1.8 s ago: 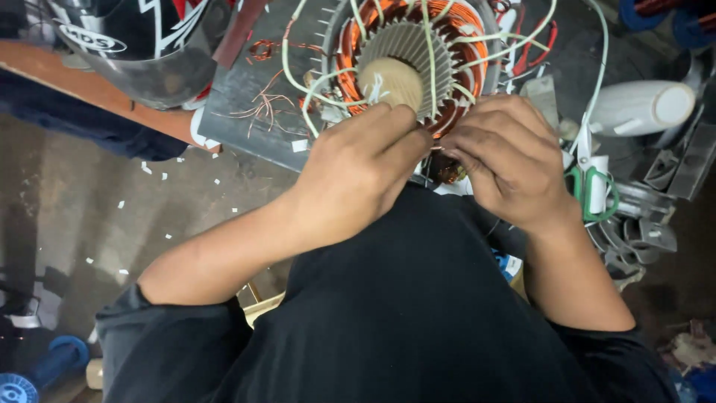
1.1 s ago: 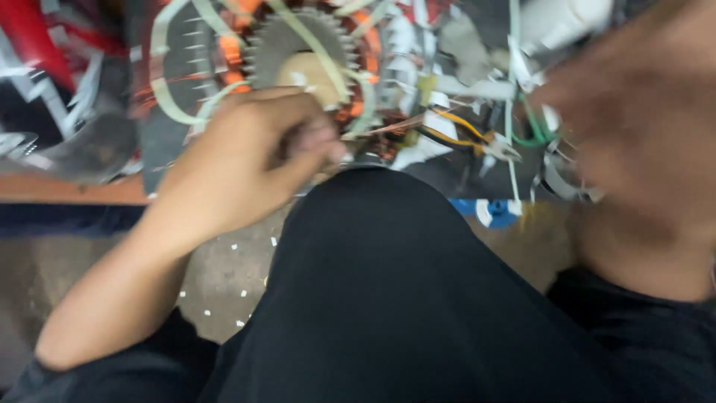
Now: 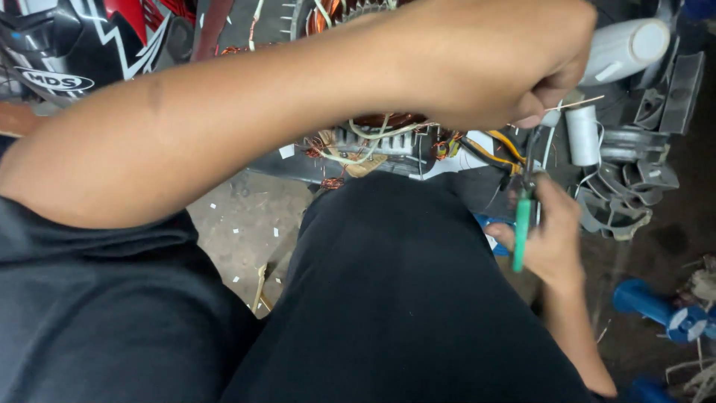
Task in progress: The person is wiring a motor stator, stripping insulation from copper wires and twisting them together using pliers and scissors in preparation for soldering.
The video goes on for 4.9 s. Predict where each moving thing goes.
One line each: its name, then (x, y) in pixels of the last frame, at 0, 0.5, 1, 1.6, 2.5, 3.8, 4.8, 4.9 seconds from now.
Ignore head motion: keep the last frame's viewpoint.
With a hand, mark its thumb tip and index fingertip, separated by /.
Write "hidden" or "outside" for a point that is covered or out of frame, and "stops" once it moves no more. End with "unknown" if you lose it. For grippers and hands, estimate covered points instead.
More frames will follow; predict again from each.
green-handled scissors: (524, 204) (472, 190) (504, 197) (495, 216) (414, 212) (570, 153) stops
orange and black pliers: (501, 154) (501, 154) (501, 154) (501, 154) (501, 154) (501, 154) (495, 72) (471, 69)
white-sleeved twisted copper leads: hidden hidden hidden (421, 123) (424, 139) (443, 143) (436, 154) (433, 153)
left hand: (494, 105)/(494, 112) (507, 89)/(543, 99) unknown
right hand: (483, 232)/(520, 201) (422, 211)/(490, 154) (470, 216)/(507, 210) (525, 259)/(473, 244) (457, 229)/(386, 264) (520, 176)/(554, 151) (585, 53)/(542, 34) (552, 54)/(502, 63)

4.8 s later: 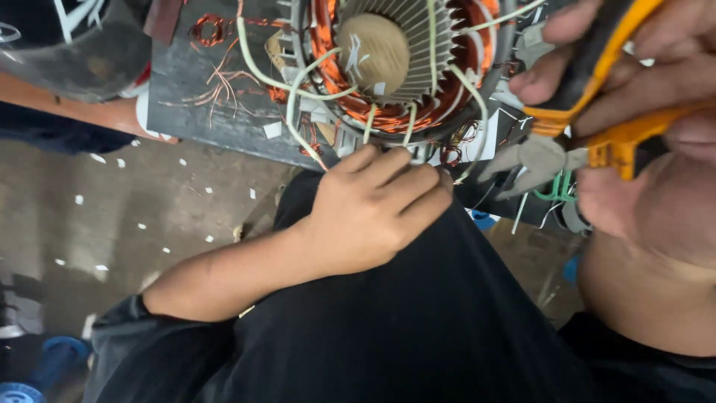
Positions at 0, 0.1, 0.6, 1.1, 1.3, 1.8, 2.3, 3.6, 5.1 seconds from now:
orange and black pliers: (576, 125) (549, 117) (504, 102) (496, 99) (500, 100) (469, 104) (561, 88) (492, 254) (621, 241)
white-sleeved twisted copper leads: (460, 179) (457, 179) (455, 174) (453, 174) (456, 175) (453, 180) (450, 176) (417, 180) (425, 185)
left hand: (445, 179)/(437, 187) (438, 174)/(435, 187) (441, 168)/(432, 187) (437, 172)/(433, 187) (441, 173)/(436, 188) (442, 175)/(432, 191) (429, 185)/(432, 167) (413, 182)/(403, 179) (415, 196)/(414, 179)
right hand: (679, 101)/(625, 62) (639, 97)/(560, 85) (540, 92)/(543, 57) (547, 81)/(515, 57) (533, 74)/(523, 33) (468, 42)/(468, 62) (582, 90)/(571, 113) (568, 336)/(612, 287) (581, 230)/(651, 264)

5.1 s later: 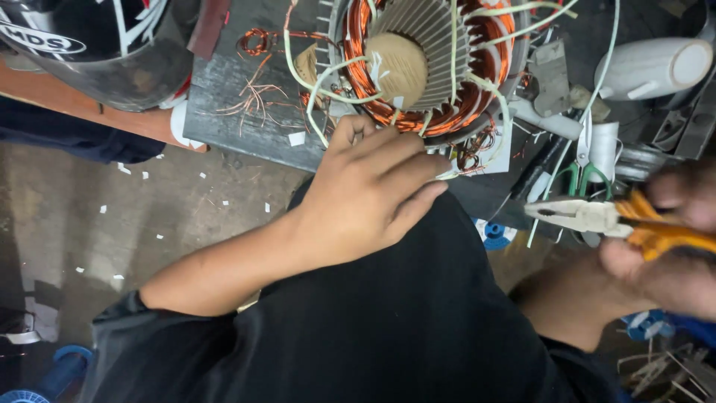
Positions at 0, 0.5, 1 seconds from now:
orange and black pliers: (640, 226) (547, 148) hidden
white-sleeved twisted copper leads: (452, 174) (478, 185) (474, 180)
left hand: (443, 183)/(441, 169) (465, 185)/(464, 186) (442, 220)/(445, 167)
right hand: (600, 225)/(671, 251) (520, 158)/(565, 127) (505, 47)/outside

